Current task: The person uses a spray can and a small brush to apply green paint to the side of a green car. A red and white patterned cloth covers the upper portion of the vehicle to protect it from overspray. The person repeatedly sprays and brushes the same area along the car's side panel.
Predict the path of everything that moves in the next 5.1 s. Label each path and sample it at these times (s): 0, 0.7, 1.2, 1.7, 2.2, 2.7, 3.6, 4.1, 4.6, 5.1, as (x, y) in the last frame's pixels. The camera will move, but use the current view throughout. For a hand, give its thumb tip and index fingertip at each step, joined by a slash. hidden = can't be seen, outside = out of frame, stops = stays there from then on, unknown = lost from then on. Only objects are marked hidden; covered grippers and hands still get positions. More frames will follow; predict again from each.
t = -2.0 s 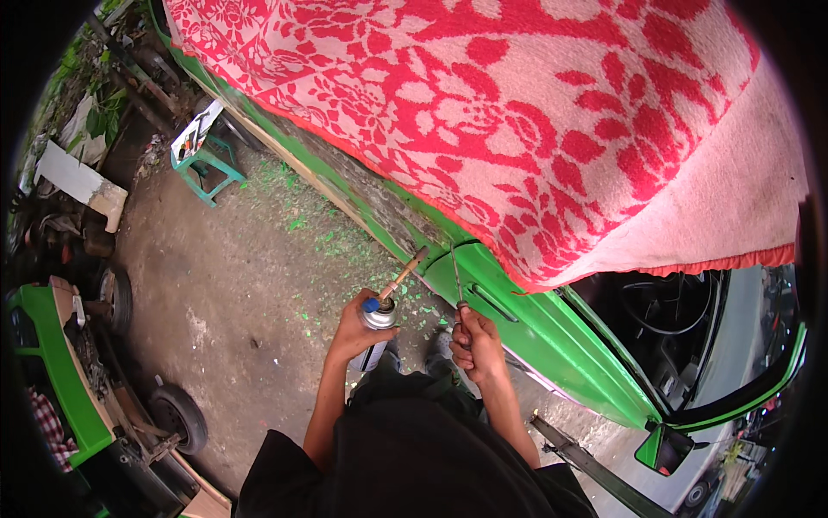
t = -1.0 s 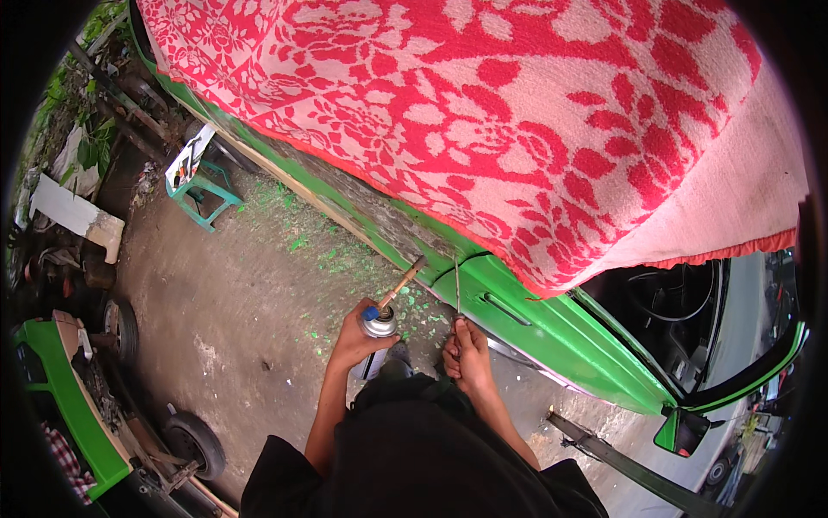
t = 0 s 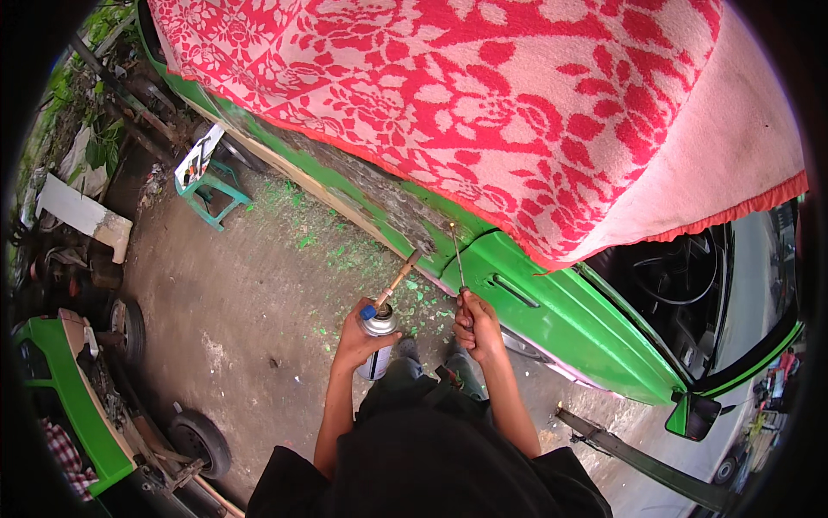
gas canister with torch nozzle: (378, 320) (405, 311) (408, 307) (399, 321) (389, 327) (406, 315) (397, 333) (399, 323) (395, 322) (378, 328)
thin metal scraper tool: (463, 286) (482, 293) (479, 290) (479, 292) (477, 284) (484, 291) (469, 279) (482, 288) (480, 292) (449, 264)
left hand: (401, 335)/(382, 315) (426, 327)/(409, 305) (431, 324)/(412, 304) (422, 334)/(401, 316) (413, 338)/(392, 321) (429, 330)/(409, 309) (422, 345)/(401, 327) (424, 336)/(402, 319) (419, 333)/(398, 317) (404, 338)/(382, 322)
right hand: (469, 289)/(464, 303) (491, 296)/(484, 307) (485, 294)/(481, 305) (484, 292)/(481, 305) (486, 286)/(482, 298) (491, 294)/(488, 308) (477, 281)/(473, 293) (484, 288)/(480, 298) (487, 294)/(482, 306) (455, 264)/(450, 276)

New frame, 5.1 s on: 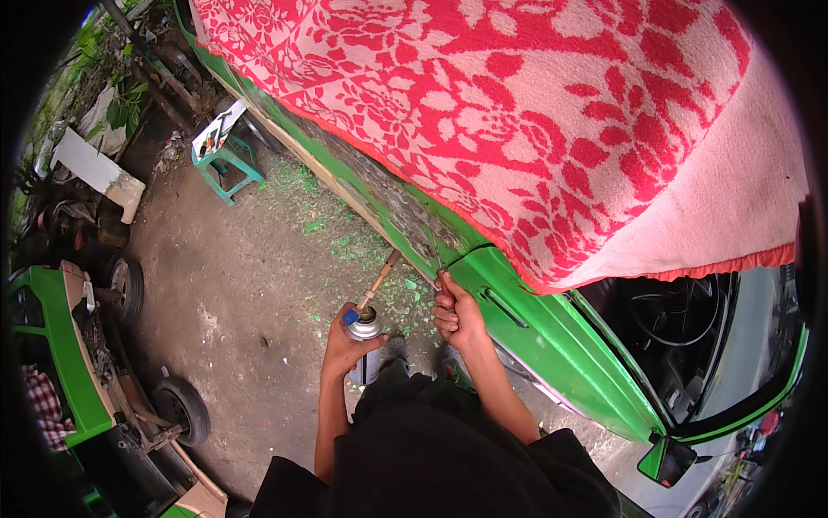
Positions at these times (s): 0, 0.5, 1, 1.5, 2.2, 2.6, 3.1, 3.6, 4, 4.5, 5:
gas canister with torch nozzle: (362, 325) (381, 319) (364, 320) (378, 307) (372, 307) (376, 305) (370, 313) (388, 305) (394, 303) (389, 301) (359, 300)
thin metal scraper tool: (441, 272) (468, 304) (460, 298) (468, 310) (462, 306) (460, 303) (453, 301) (469, 306) (469, 306) (464, 301) (431, 260)
left hand: (386, 339)/(368, 319) (400, 337)/(384, 315) (388, 338)/(370, 316) (397, 324)/(382, 301) (392, 325)/(377, 302) (395, 323)/(381, 298) (389, 330)/(375, 307) (406, 326)/(394, 301) (410, 325)/(403, 296) (407, 321)/(393, 298) (380, 317)/(362, 298)
right hand: (448, 272)/(441, 284) (477, 307)/(469, 319) (470, 299)/(460, 310) (477, 314)/(467, 325) (473, 311)/(463, 322) (466, 306)/(456, 316) (462, 306)/(452, 315) (475, 320)/(464, 322) (476, 318)/(465, 322) (470, 312)/(463, 316) (439, 269)/(431, 274)

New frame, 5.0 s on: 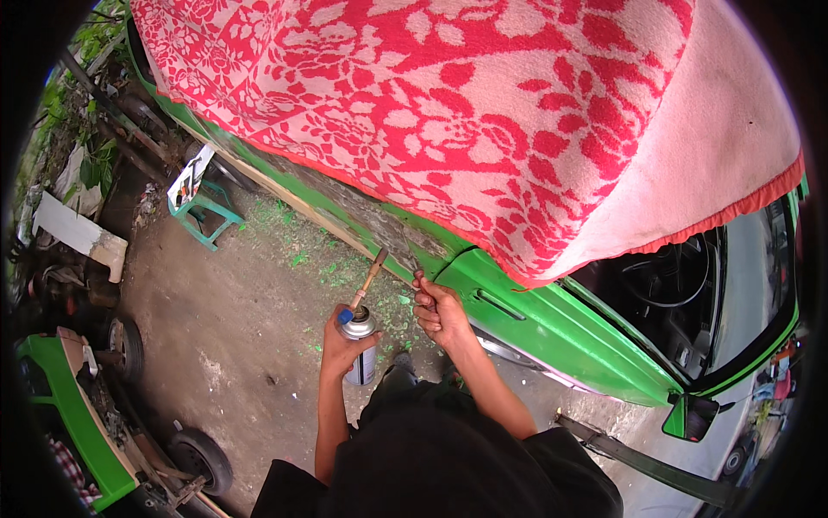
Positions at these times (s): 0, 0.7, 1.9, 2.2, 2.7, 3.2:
gas canister with torch nozzle: (357, 324) (383, 328) (375, 330) (372, 332) (379, 334) (392, 331)
thin metal scraper tool: (419, 273) (457, 305) (458, 302) (461, 304) (443, 303) (462, 313)
left hand: (380, 337)/(359, 322) (406, 343)/(387, 325) (394, 344)/(375, 325) (395, 347)/(376, 328) (400, 349)/(382, 330) (413, 346)/(397, 326)
right hand: (428, 281)/(422, 287) (465, 312)/(456, 319) (469, 310)/(460, 312) (471, 310)/(462, 313) (454, 309)/(447, 313) (471, 321)/(462, 327)

